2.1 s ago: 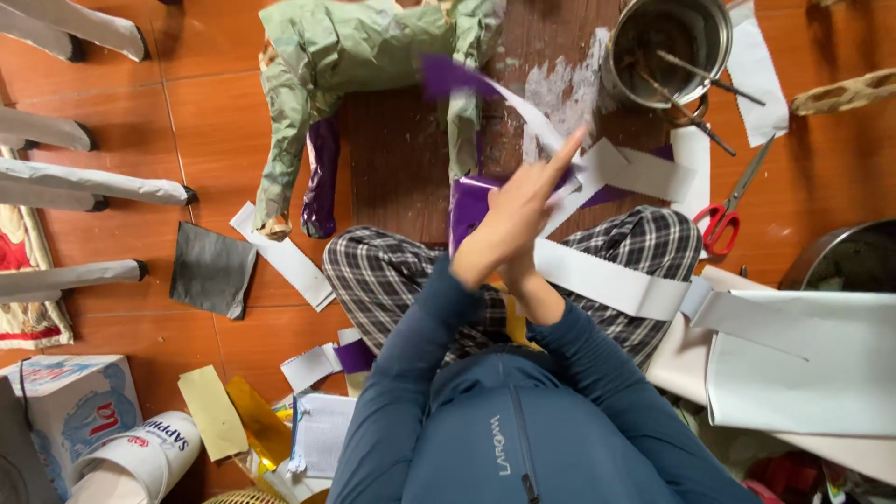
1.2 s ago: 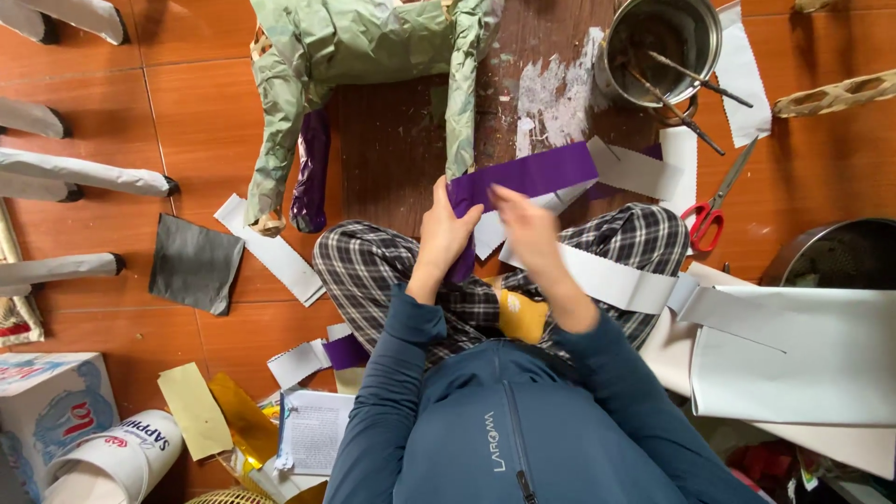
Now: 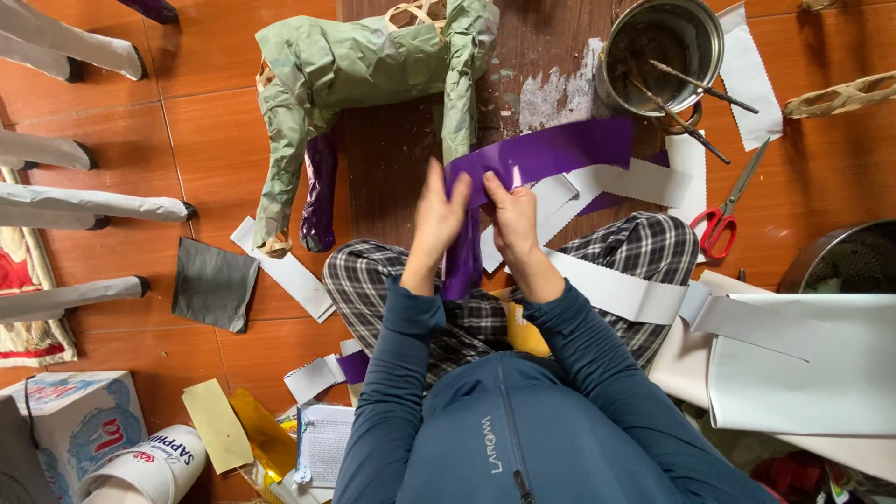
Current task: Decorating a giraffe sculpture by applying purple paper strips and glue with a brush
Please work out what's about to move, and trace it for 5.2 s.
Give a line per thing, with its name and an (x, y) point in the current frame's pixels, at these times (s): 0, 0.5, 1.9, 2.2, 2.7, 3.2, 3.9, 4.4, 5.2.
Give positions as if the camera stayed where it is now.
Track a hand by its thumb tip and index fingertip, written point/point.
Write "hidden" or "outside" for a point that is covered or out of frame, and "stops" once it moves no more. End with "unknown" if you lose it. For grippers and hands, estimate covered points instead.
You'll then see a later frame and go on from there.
bamboo and paper giraffe sculpture: (381, 63) (378, 63) (373, 74) (375, 69) (364, 75) (367, 70) (373, 73) (377, 77) (363, 80)
purple paper strip with white back: (525, 157) (479, 163) (479, 139) (464, 144) (450, 155) (453, 155) (458, 154) (456, 148) hidden
thin wooden glue brush: (686, 126) (686, 126) (686, 126) (686, 126) (686, 126) (662, 103) (572, 146) (489, 163) (667, 109)
left hand: (467, 179)/(437, 163) (480, 196)/(451, 170) (482, 151)/(452, 128) (477, 160)/(449, 140) (439, 135)/(448, 137) (450, 124)/(458, 144) (418, 112)/(451, 105) (398, 121)/(439, 103) (472, 166)/(446, 110)
right hand: (487, 171)/(485, 177) (495, 179)/(481, 173) (484, 150)/(484, 160) (465, 149)/(459, 137) (441, 130)/(465, 119) (673, 153)/(678, 117) (592, 159)/(580, 147) (524, 193)/(500, 169) (679, 152)/(674, 133)

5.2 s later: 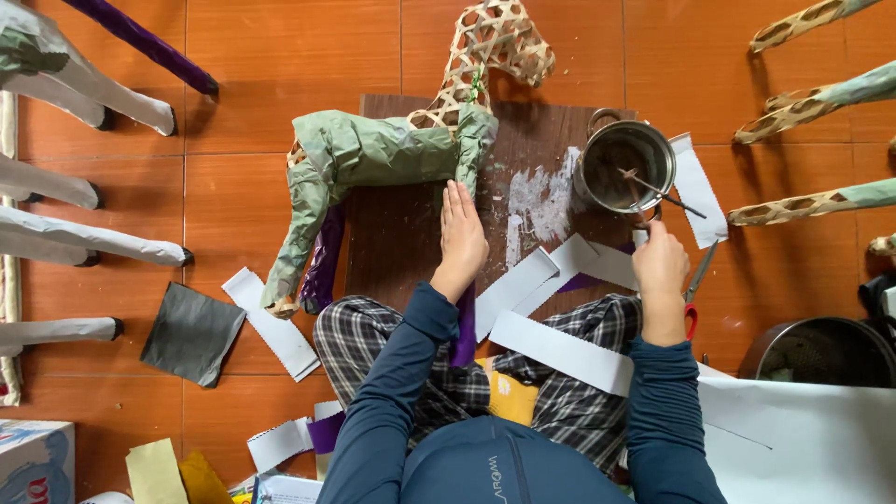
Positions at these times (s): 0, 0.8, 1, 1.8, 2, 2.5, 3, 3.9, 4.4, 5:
bamboo and paper giraffe sculpture: (395, 151) (401, 158) (407, 155) (427, 138) (463, 115) (483, 123) (466, 126) (474, 148) stops
purple paper strip with white back: hidden (468, 210) (474, 206) (497, 188) (554, 141) (575, 144) (562, 145) (579, 178) stops
thin wooden glue brush: (638, 207) (652, 231) stops
black paper square: (192, 333) (192, 333) (192, 333) (192, 333) (192, 333) (192, 333) (192, 333) (192, 333) (275, 355) (481, 340)
left hand: (476, 233)/(460, 183) (483, 205)/(484, 194) (494, 220)/(472, 195) (288, 268)/(297, 266) (357, 260)/(366, 254) (419, 285)/(413, 273) (416, 285)/(410, 274) (251, 415)/(238, 414) (274, 396)/(272, 393) (405, 295)/(391, 277)
right hand: (650, 240)/(645, 226) (457, 310)/(460, 290) (456, 307)/(460, 293) (480, 313)/(486, 292) (602, 265)/(597, 250) (632, 278)/(657, 258) (626, 275)/(647, 257) (455, 388)/(450, 377) (432, 397)/(427, 384) (507, 363)/(508, 357)

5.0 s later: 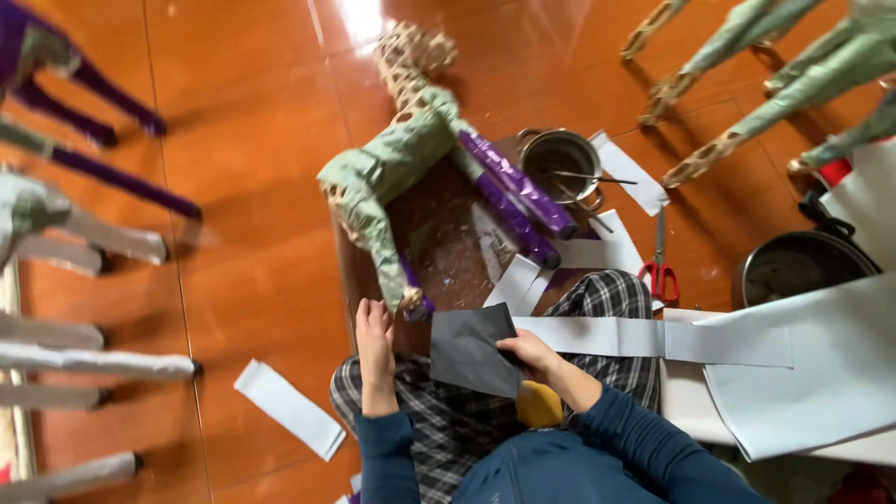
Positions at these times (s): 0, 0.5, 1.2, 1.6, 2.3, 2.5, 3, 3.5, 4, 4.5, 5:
bamboo and paper giraffe sculpture: (399, 154) (399, 154) (399, 154) (399, 154) (415, 191) (419, 190) (419, 192) (419, 193) (420, 191) (420, 194) (409, 200)
black paper square: (473, 350) (464, 334) (466, 349) (466, 341) (449, 330) (450, 335) (460, 335) (480, 323) (466, 317) (463, 348) (462, 345)
left hand: (377, 299)/(365, 295) (412, 340)/(396, 333) (429, 352)/(447, 346) (424, 340)/(445, 335) (443, 323)/(440, 318) (436, 313)/(424, 310) (434, 301)/(408, 295) (450, 309)/(427, 295) (448, 309)/(433, 298) (433, 314)/(442, 304) (450, 317)/(440, 305)
right hand: (492, 343)/(493, 340) (486, 329)/(486, 327) (480, 348)/(485, 331) (494, 367)/(470, 336) (441, 318)/(447, 313) (437, 312)/(445, 307) (433, 307)/(449, 306) (527, 340)/(510, 338) (448, 309)/(459, 286) (411, 312)/(422, 260) (413, 276)/(424, 237)

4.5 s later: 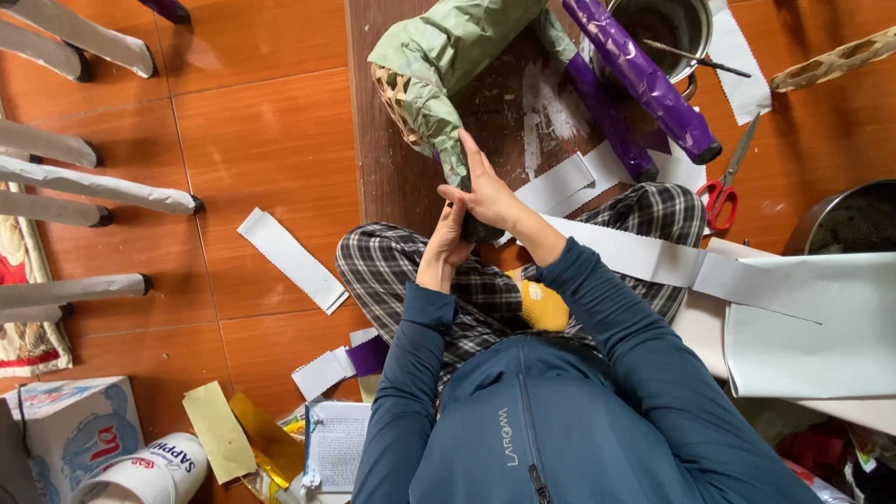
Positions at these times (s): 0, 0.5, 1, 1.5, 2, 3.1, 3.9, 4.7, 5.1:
bamboo and paper giraffe sculpture: (469, 31) (451, 41) (452, 44) (459, 35) (424, 86) (441, 68) (442, 50) stops
purple paper strip with white back: (658, 260) (658, 260) (654, 280) (565, 243) (686, 17) (751, 25) (551, 205) (502, 190) (504, 189)
black paper square: (480, 227) (477, 224) (451, 227) (434, 229) (454, 249) (475, 215) hidden (478, 234) (478, 234)
left hand: (458, 195)/(469, 182) (479, 202)/(468, 185) (457, 203)/(443, 193) (441, 205)/(432, 197) (456, 224)/(453, 207) (470, 180)/(470, 170) (430, 202)/(443, 190) (430, 209)/(439, 210) (447, 216)/(426, 207)
right hand: (435, 191)/(457, 128) (443, 146)/(464, 96) (559, 246)/(562, 228) (572, 233)/(559, 225) (708, 11)/(721, 3) (652, 104)/(656, 98) (469, 226)/(441, 211) (506, 194)/(508, 189) (511, 194)/(513, 189)

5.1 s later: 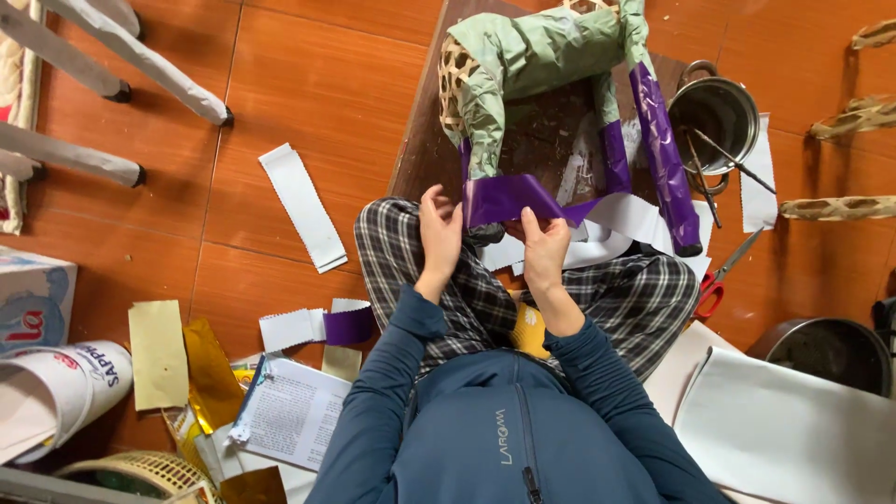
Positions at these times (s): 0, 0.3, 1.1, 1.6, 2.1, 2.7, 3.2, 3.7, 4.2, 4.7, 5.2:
bamboo and paper giraffe sculpture: (549, 53) (549, 53) (571, 51) (575, 43) (567, 49) (571, 45) (550, 44) (542, 27) (552, 29) (558, 58) (564, 42)
purple paper strip with white back: (532, 200) (534, 200) (569, 204) (550, 195) (527, 195) (441, 105) (538, 177) (508, 154) (453, 162) (463, 147) (465, 132)
black paper square: (484, 234) (484, 234) (490, 234) (493, 235) (487, 238) (485, 239) (483, 239) (493, 227) (503, 216) (519, 231) (524, 217)
left hand: (461, 207)/(447, 190) (466, 209)/(471, 192) (470, 188)/(481, 192) (461, 205)/(444, 182) (468, 227)/(469, 228) (498, 156)/(497, 155) (503, 194)/(482, 177) (507, 193)/(469, 158) (474, 176)/(438, 140) (432, 141)/(417, 130) (473, 157)/(442, 138)
right hand: (528, 211)/(530, 208) (524, 212)/(528, 212) (474, 189)/(508, 167) (486, 190)/(488, 175) (480, 184)/(490, 171) (471, 200)/(486, 177) (511, 187)/(509, 195) (474, 160)/(480, 155) (498, 130)/(481, 146) (509, 147)/(485, 167) (513, 133)/(497, 148)

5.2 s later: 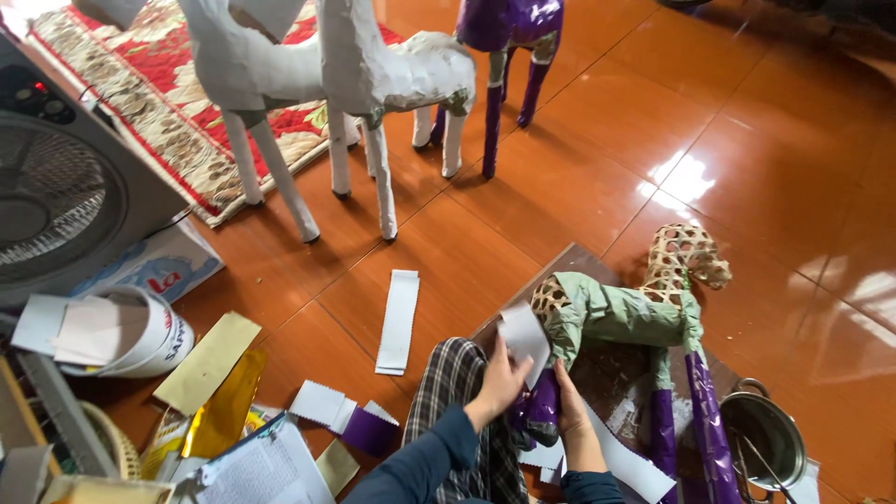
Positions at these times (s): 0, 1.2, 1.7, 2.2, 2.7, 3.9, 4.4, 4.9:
bamboo and paper giraffe sculpture: (623, 316) (593, 320) (591, 324) (591, 321) (590, 324) (587, 322) stops
purple paper strip with white back: (524, 339) (556, 407) (519, 402) (541, 390) (500, 376) (569, 388) (570, 381) (558, 377)
black paper square: (540, 433) (500, 452) (502, 454) (503, 449) (500, 460) (502, 459) (504, 459) (511, 462)
left hand: (524, 358)/(505, 334) (537, 408)/(518, 380) (541, 411)/(516, 372) (544, 401)/(516, 364) (529, 384)/(498, 346) (536, 395)/(525, 389) (540, 400)/(528, 396) (537, 402)/(526, 399)
right hand: (559, 359)/(540, 364) (616, 440)/(608, 439) (513, 361)/(510, 385) (567, 374)/(563, 368) (536, 364)/(508, 375) (585, 390)/(586, 400) (532, 366)/(544, 379) (514, 365)/(561, 342)

